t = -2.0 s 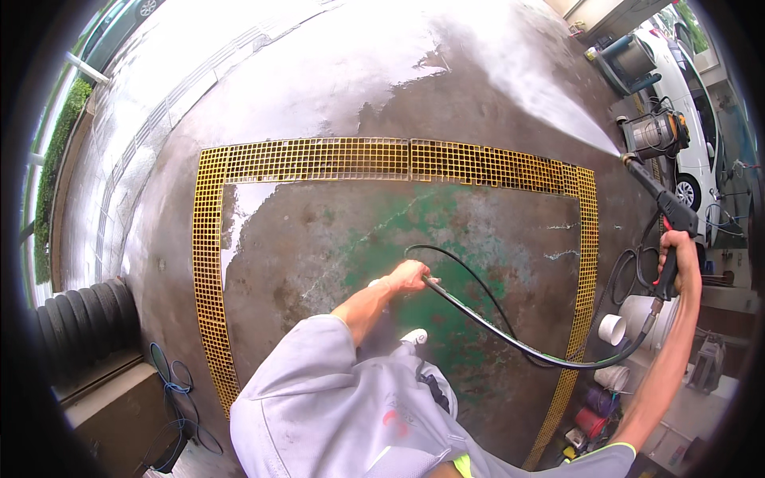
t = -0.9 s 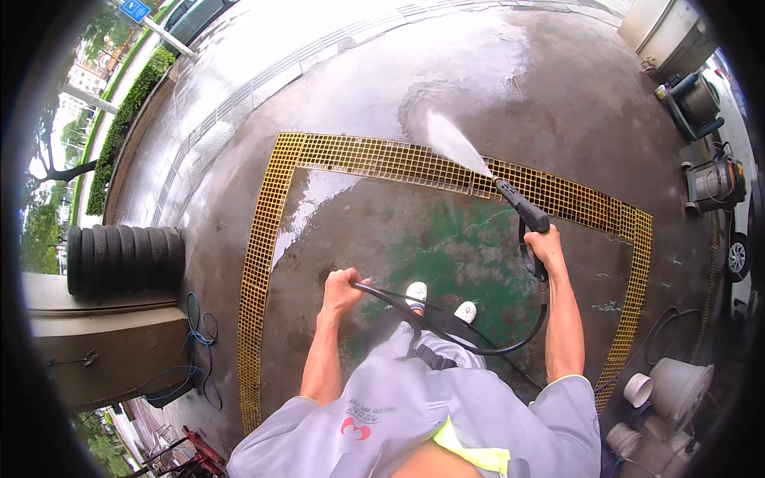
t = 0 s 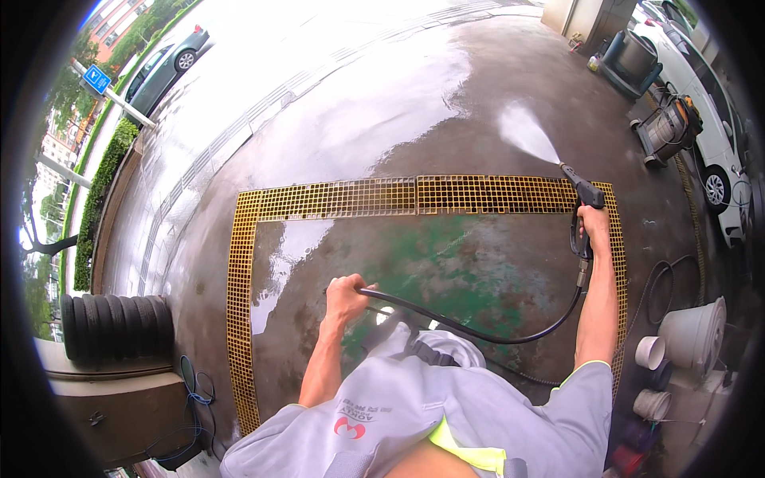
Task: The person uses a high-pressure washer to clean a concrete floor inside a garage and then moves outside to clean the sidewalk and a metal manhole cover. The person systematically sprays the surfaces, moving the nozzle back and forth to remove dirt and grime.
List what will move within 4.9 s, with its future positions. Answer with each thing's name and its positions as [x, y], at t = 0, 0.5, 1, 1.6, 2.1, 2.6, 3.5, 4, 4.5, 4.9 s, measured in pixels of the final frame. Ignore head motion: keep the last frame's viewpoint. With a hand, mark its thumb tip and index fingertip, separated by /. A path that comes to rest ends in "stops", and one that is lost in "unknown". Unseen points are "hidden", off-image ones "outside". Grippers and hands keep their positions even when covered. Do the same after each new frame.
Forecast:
black pressure washer spray gun: [588, 194] [583, 207] [603, 137] [529, 81] [527, 60] [457, 85] [389, 105] [289, 131] [313, 84] [346, 48]
black pressure washer hose: [454, 325] [470, 326] [502, 251] [512, 179] [520, 159] [510, 179] [402, 226] [354, 224] [318, 168] [300, 115]
left hand: [374, 287]/[361, 289] [400, 275]/[387, 277] [429, 223]/[419, 225] [440, 156]/[432, 157] [458, 154]/[452, 154] [451, 181]/[444, 183] [341, 243]/[339, 239] [301, 246]/[298, 243] [268, 185]/[270, 181] [271, 121]/[272, 121]
right hand: [582, 212]/[581, 213] [579, 225]/[580, 225] [600, 150]/[600, 153] [536, 91]/[539, 95] [537, 70]/[539, 72] [474, 90]/[476, 89] [400, 111]/[406, 110] [302, 132]/[306, 132] [321, 85]/[326, 85] [349, 51]/[355, 52]

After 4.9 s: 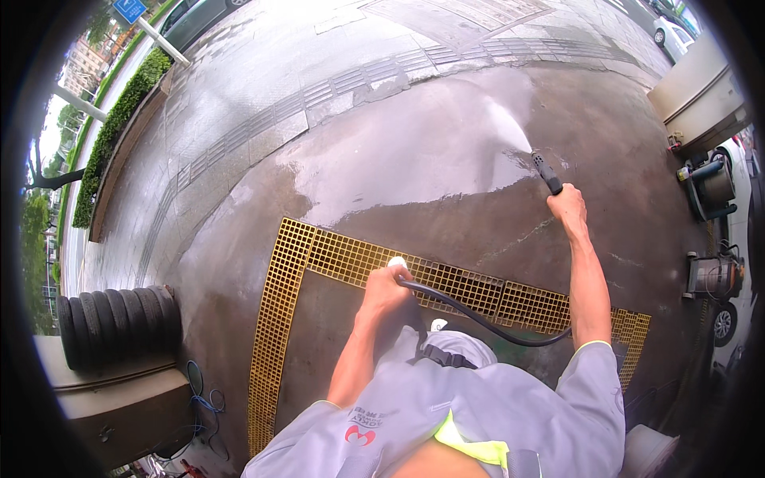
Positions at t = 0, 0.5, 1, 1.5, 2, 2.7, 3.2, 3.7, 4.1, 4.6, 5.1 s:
black pressure washer spray gun: [550, 178] [481, 143] [580, 153] [654, 155] [656, 150] [634, 99] [637, 89] [630, 86] [627, 80] [614, 88] [596, 69]
black pressure washer hose: [467, 312] [439, 255] [479, 240] [570, 208] [588, 183] [559, 129] [580, 112] [608, 100] [605, 99] [572, 110] [550, 111]
left hand: [410, 287]/[408, 281] [383, 211]/[386, 206] [429, 191]/[427, 188] [524, 158]/[520, 155] [533, 126]/[531, 123] [506, 90]/[504, 90] [532, 81]/[530, 79] [571, 71]/[568, 70] [567, 68]/[564, 67] [521, 76]/[520, 76] [494, 79]/[492, 78]
right hand: [556, 197]/[559, 194] [495, 162]/[500, 161] [587, 170]/[587, 170] [653, 167]/[653, 173] [651, 159]/[652, 161] [631, 108]/[632, 109] [633, 95]/[634, 95] [628, 91]/[628, 92] [625, 86]/[626, 87] [611, 95]/[611, 96] [596, 78]/[595, 80]

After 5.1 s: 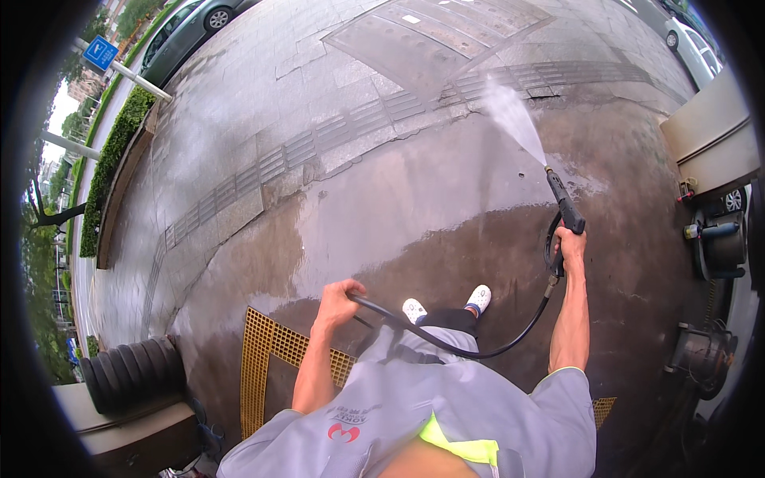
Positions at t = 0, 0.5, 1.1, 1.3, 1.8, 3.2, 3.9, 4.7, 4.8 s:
black pressure washer spray gun: [568, 212] [446, 247] [494, 201] [507, 185] [456, 228] [621, 147] [584, 124] [492, 118] [458, 136]
black pressure washer hose: [433, 341] [460, 345] [453, 353] [444, 347] [445, 351] [558, 258] [545, 253] [485, 282] [461, 290]
left hand: [359, 300]/[361, 292] [407, 313]/[411, 302] [388, 322]/[389, 316] [379, 319]/[379, 312] [386, 323]/[388, 313] [498, 227]/[496, 221] [478, 226]/[480, 219] [419, 247]/[423, 240] [408, 251]/[411, 246]
right hand: [560, 232]/[560, 232] [475, 268]/[473, 255] [508, 222]/[510, 218] [518, 207]/[520, 203] [480, 246]/[482, 239] [622, 163]/[622, 167] [586, 140]/[587, 145] [512, 144]/[518, 141] [481, 165]/[489, 159]

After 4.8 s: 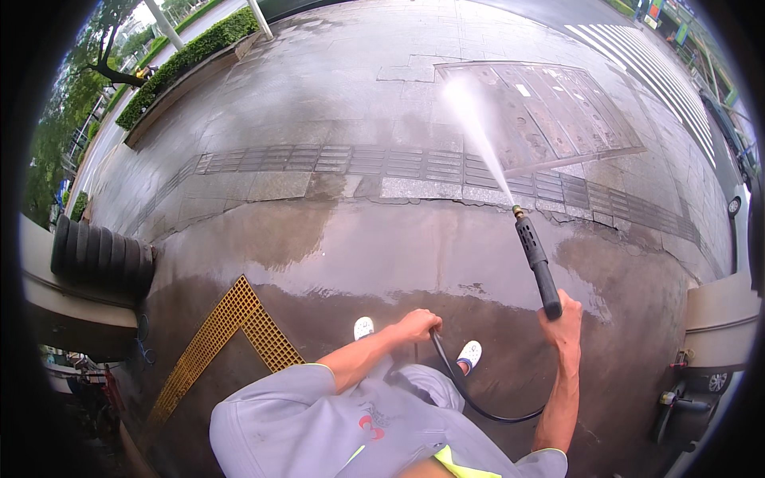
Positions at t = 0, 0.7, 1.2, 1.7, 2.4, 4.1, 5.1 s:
black pressure washer spray gun: [540, 270] [353, 273] [351, 281] [216, 286] [224, 263] [177, 204] [202, 133]
black pressure washer hose: [460, 390] [370, 385] [299, 373] [241, 353] [233, 323] [185, 287] [208, 158]
left hand: [432, 333]/[437, 329] [352, 347]/[356, 342] [276, 340]/[278, 338] [231, 307]/[232, 308] [183, 297]/[183, 302] [186, 267]/[188, 270] [197, 179]/[198, 184]
right hand: [546, 307]/[554, 305] [362, 299]/[369, 293] [345, 312]/[353, 311] [214, 309]/[223, 307] [220, 281]/[226, 280] [177, 218]/[182, 216] [199, 143]/[205, 138]

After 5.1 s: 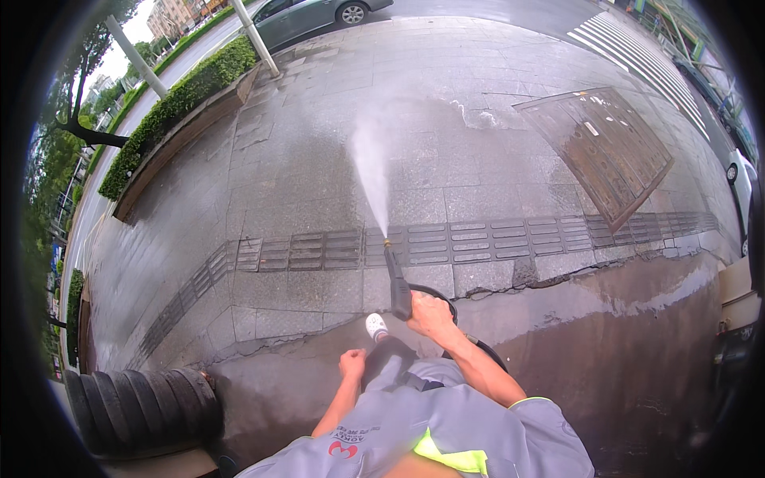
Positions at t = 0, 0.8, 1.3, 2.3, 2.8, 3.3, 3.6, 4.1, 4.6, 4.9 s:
black pressure washer spray gun: [398, 288] [431, 251] [424, 240] [368, 194] [375, 190] [353, 195] [355, 191] [383, 180] [415, 178] [438, 178]
black pressure washer hose: [490, 351] [389, 297] hidden hidden hidden [387, 245] [392, 243] [400, 240] [423, 245] [439, 236]
left hand: [365, 348]/[362, 351] [442, 234]/[435, 227] [431, 221]/[420, 212] [364, 172]/[355, 180] [335, 247]/[332, 250] [324, 286]/[323, 295] [317, 283]/[318, 292] [314, 283]/[314, 292] [313, 277]/[314, 285] [322, 284]/[323, 292]
right hand: [412, 314]/[415, 299] [423, 279]/[432, 275] [417, 269]/[425, 267] [372, 215]/[379, 211] [384, 213]/[390, 212] [363, 217]/[369, 215] [364, 216]/[370, 212] [387, 206]/[393, 204] [415, 204]/[421, 202] [435, 204]/[441, 203]

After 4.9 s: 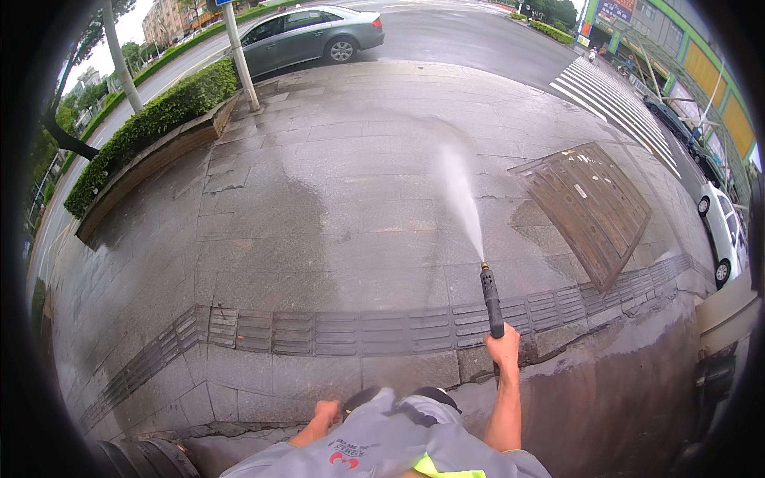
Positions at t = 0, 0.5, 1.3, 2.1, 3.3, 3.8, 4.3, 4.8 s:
black pressure washer spray gun: [493, 306] [526, 317] [565, 351] [527, 321] [476, 256] [419, 161] [507, 200] [547, 216]
black pressure washer hose: [496, 372] [519, 385] [532, 442] [609, 449] [531, 357] [525, 334] [618, 287] [492, 471]
left hand: [338, 401]/[338, 408] [355, 392]/[354, 397] [385, 396]/[384, 402] [405, 380]/[399, 381] [491, 246]/[488, 236] [436, 97]/[430, 89] [403, 167]/[402, 167] [518, 190]/[517, 194]
right hand: [490, 336]/[496, 334] [521, 341]/[524, 340] [556, 371]/[558, 371] [530, 349]/[532, 344] [474, 294]/[493, 280] [540, 369]/[539, 369] [672, 299]/[666, 311] [595, 457]/[589, 470]

